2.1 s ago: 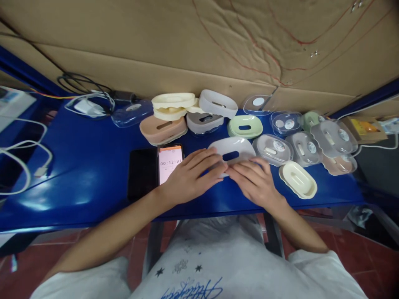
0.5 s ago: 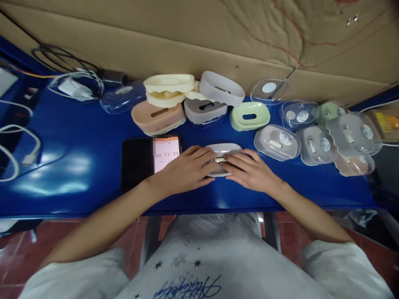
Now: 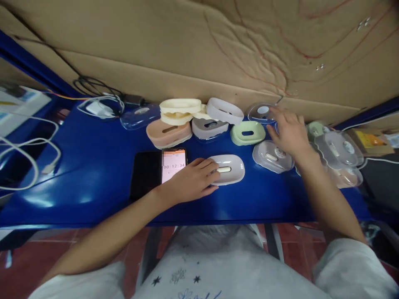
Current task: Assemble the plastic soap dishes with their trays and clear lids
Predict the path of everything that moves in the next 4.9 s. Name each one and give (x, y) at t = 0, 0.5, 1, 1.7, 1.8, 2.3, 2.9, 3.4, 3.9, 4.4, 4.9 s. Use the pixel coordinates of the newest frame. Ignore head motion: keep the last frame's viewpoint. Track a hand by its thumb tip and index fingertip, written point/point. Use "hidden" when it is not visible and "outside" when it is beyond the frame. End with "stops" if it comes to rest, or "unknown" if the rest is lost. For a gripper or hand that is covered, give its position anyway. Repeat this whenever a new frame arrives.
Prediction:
grey slotted soap dish: (226, 169) (226, 169) (227, 168) (221, 161) (222, 160) (223, 159) (280, 119) (261, 126) stops
clear lid with sticker: (262, 112) (271, 113) (230, 163) (222, 158) (222, 158) (223, 156) (281, 116) (261, 123) stops
green slotted soap dish: (248, 133) (248, 133) (248, 133) (248, 133) (248, 133) (248, 133) (248, 133) (248, 133) (248, 133) (248, 133) (236, 147)
left hand: (216, 185)/(216, 178) (217, 186)/(218, 178) (222, 187)/(228, 162) (216, 176)/(224, 156) (216, 174)/(222, 155) (216, 172)/(223, 152) (216, 169)/(218, 162) (220, 191)/(222, 186) (219, 187)/(224, 181) (217, 183)/(231, 171) (204, 149)/(209, 133)
right hand: (267, 126)/(269, 111) (277, 113)/(277, 113) (239, 169)/(232, 169) (224, 178)/(216, 163) (225, 176)/(217, 160) (224, 174)/(219, 154) (275, 130)/(277, 114) (261, 136)/(261, 120) (290, 128)/(294, 117) (280, 132)/(281, 120) (234, 164)/(224, 154)

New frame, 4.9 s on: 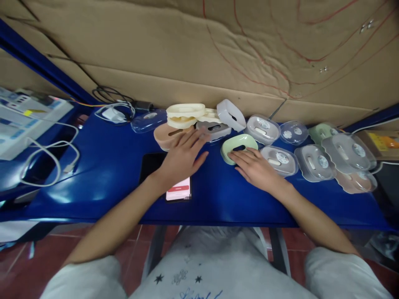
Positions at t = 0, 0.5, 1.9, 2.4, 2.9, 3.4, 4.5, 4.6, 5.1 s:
green slotted soap dish: (238, 149) (230, 160) (225, 165) stops
cream drip tray: (186, 110) (188, 108) hidden hidden (225, 166) (225, 166) hidden hidden hidden
clear lid with sticker: (294, 131) (294, 131) (294, 131) (294, 131) (292, 131) (304, 134) (225, 163) stops
left hand: (207, 151)/(212, 136) (184, 120)/(181, 115) (217, 179)/(219, 176) (216, 179)/(216, 176) (217, 179)/(216, 178) (216, 179)/(216, 177) (222, 185)/(225, 154) (222, 183)/(224, 153) (219, 179)/(226, 161)
right hand: (236, 166)/(226, 156) (236, 174)/(222, 167) (228, 182)/(218, 176) (227, 184)/(217, 176) (289, 144)/(297, 124) (310, 136)/(309, 128) (235, 183)/(229, 163) (235, 180)/(228, 161) (235, 182)/(231, 157)

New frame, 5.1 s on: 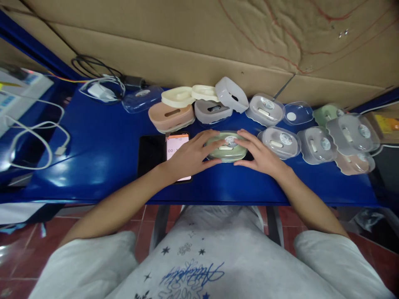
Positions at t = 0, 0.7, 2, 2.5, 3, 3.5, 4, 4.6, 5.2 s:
green slotted soap dish: (226, 148) (224, 145) (230, 132) stops
clear lid with sticker: (228, 145) (226, 142) (231, 130) stops
grey slotted soap dish: (232, 95) (232, 95) (231, 93) (296, 112) (237, 162) (234, 164) (235, 166) (232, 162) (232, 161)
cream drip tray: (178, 96) (178, 96) (176, 99) (228, 149) (231, 159) (233, 166) (233, 166) (231, 162) hidden
clear lid with sticker: (298, 113) (298, 113) (298, 113) (298, 113) (298, 113) (298, 113) (298, 113) (320, 94) (239, 150)
left hand: (220, 161)/(227, 142) (217, 154)/(225, 138) (167, 105)/(175, 102) (217, 173)/(225, 174) (223, 181)/(237, 181) (221, 177)/(227, 176) (221, 178)/(221, 176) (221, 179)/(223, 173) (226, 174)/(225, 149)
right hand: (236, 164)/(233, 138) (232, 160)/(232, 135) (236, 113)/(235, 99) (282, 147)/(288, 132) (245, 183)/(234, 173) (237, 185)/(228, 175) (309, 126)/(303, 117) (315, 102)/(316, 100) (271, 162)/(264, 162)

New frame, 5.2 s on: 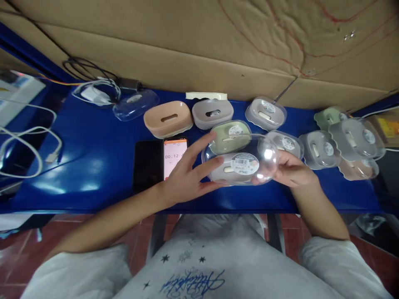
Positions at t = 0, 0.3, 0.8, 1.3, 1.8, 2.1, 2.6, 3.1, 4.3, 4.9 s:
green slotted soap dish: (229, 137) (229, 137) (229, 137) (229, 137) (229, 137) (229, 137) (232, 141) (234, 144) (246, 134) (246, 134)
clear lid with sticker: (231, 135) (231, 135) (231, 135) (231, 135) (231, 135) (231, 135) (234, 139) (235, 141) (247, 132) (247, 132)
grey slotted soap dish: (232, 169) (232, 169) (232, 170) (230, 170) (311, 106) (306, 114) (291, 117) stops
clear lid with sticker: (240, 159) (236, 173) (233, 168) (231, 168) (314, 103) (308, 111) (291, 115) (294, 117) stops
grey slotted soap dish: (213, 113) (213, 113) (213, 113) (213, 113) (213, 113) (213, 113) (213, 113) (211, 118) (228, 167) (228, 167)
left hand: (226, 184)/(225, 159) (231, 194)/(229, 171) (227, 188)/(226, 166) (225, 185)/(226, 165) (222, 172)/(228, 153) (220, 168)/(226, 151) (220, 168)/(227, 151) (204, 143)/(207, 125) (176, 121)/(174, 113) (195, 111)/(195, 106)
right hand: (274, 173)/(267, 172) (263, 192)/(256, 142) (251, 183)/(238, 161) (245, 183)/(232, 157) (296, 135)/(335, 100) (294, 132)/(325, 106) (292, 126)/(301, 113) (234, 162)/(226, 155) (226, 189)/(225, 168) (225, 188)/(225, 172)

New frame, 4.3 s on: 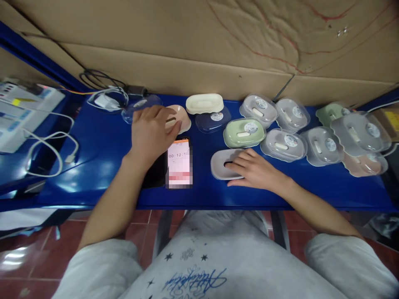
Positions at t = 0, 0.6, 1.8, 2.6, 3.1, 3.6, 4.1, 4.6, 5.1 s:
grey slotted soap dish: (228, 164) (229, 165) (226, 166) (224, 164) (229, 161) (229, 162) (227, 162) (221, 159) (217, 133)
cream drip tray: (204, 104) (210, 104) hidden (225, 165) hidden hidden hidden hidden hidden
clear lid with sticker: (213, 120) (213, 120) (213, 120) (215, 117) (228, 159) (229, 159) (228, 160) (221, 158) (217, 130)
left hand: (178, 122)/(176, 114) (196, 112)/(196, 108) (217, 181)/(221, 175) (212, 131)/(217, 109) (215, 174)/(224, 157) (227, 181)/(231, 153) (223, 179)/(230, 153) (217, 173)/(218, 153) (218, 146)/(211, 126)
right hand: (227, 185)/(226, 166) (226, 185)/(226, 170) (226, 185)/(223, 172) (231, 181)/(220, 162) (239, 174)/(235, 143) (239, 173)/(229, 152) (239, 171)/(227, 151) (235, 171)/(224, 152) (244, 154)/(241, 137)

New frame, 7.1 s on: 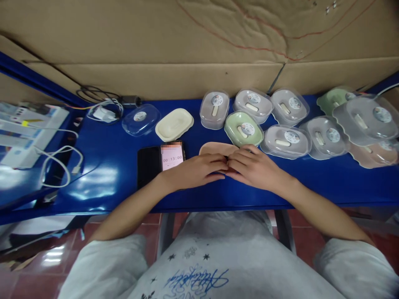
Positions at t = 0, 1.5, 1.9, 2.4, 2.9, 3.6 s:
peach slotted soap dish: (218, 153) (212, 154) (208, 160) (209, 158) (209, 158) (203, 157)
cream drip tray: (174, 125) (201, 168) (207, 172) (208, 160) (208, 159) (202, 157)
clear lid with sticker: (141, 120) (141, 120) (141, 120) (141, 120) (151, 119) (201, 148)
left hand: (224, 176)/(232, 173) (199, 152)/(205, 146) (197, 151)/(204, 148) (193, 141)/(197, 135) (166, 127)/(154, 112) (210, 162)/(205, 140)
right hand: (226, 173)/(230, 169) (226, 173)/(222, 169) (225, 176)/(221, 170) (226, 173)/(219, 169) (227, 172)/(220, 168) (226, 169)/(217, 151)

